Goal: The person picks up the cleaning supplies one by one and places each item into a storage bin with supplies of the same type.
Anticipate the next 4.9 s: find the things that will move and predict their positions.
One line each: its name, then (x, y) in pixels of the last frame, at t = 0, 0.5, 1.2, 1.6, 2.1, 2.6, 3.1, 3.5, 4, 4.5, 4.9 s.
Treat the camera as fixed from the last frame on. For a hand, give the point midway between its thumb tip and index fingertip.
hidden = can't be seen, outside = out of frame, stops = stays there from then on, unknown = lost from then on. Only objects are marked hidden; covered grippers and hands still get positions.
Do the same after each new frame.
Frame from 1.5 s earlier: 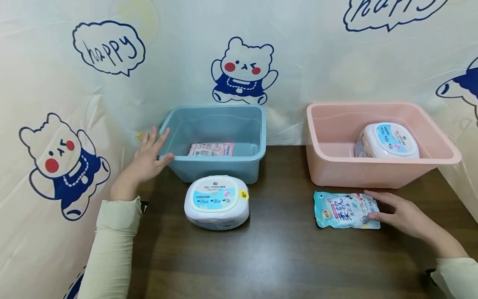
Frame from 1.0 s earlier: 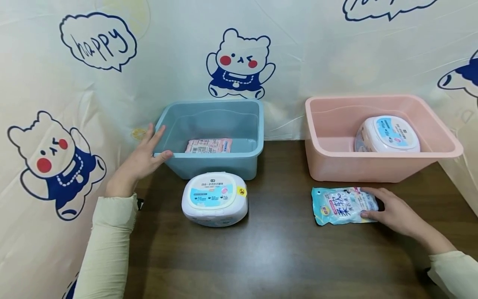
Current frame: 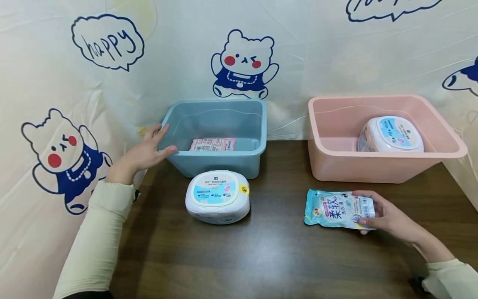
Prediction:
light blue detergent pouch: (340, 210) (331, 206) (318, 203) (320, 187) (311, 171) (291, 161) (283, 154) (276, 150) (266, 145) (256, 139) (250, 133)
right hand: (349, 207) (343, 204) (333, 199) (337, 186) (328, 170) (307, 158) (298, 151) (290, 148) (279, 142) (269, 137) (263, 132)

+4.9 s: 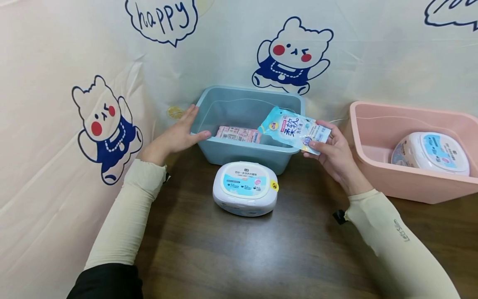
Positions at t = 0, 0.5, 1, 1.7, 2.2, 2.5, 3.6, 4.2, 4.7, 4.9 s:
light blue detergent pouch: (294, 130) (289, 119) (268, 107) (258, 110) (256, 114) (253, 117) (269, 139) stops
right hand: (307, 130) (303, 119) (279, 102) (265, 102) (262, 104) (259, 106) (270, 93) (310, 94) (364, 109) (386, 119)

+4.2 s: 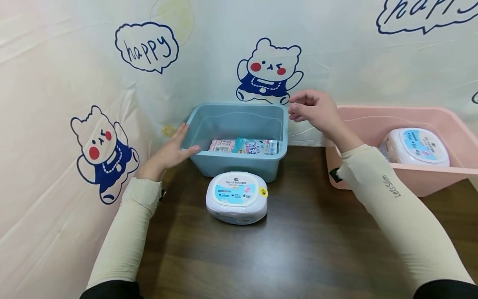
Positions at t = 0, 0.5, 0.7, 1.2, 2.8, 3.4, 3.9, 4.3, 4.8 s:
white oval tub with blue label: (237, 198) (237, 198) (237, 198) (237, 198) (237, 198) (237, 198) (237, 198) (242, 199) (255, 199)
right hand: (283, 104) (330, 114) (350, 121) (398, 134) (458, 145) stops

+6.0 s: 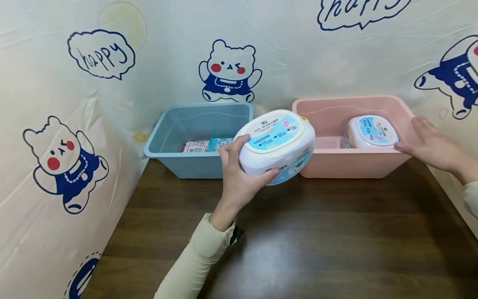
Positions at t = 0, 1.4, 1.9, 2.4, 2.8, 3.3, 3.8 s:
white oval tub with blue label: (274, 147) (312, 104) (326, 97) (330, 117) (331, 127) (330, 137) (329, 138)
left hand: (256, 151) (307, 108) (325, 99) (331, 111) (332, 122) (328, 132) unknown

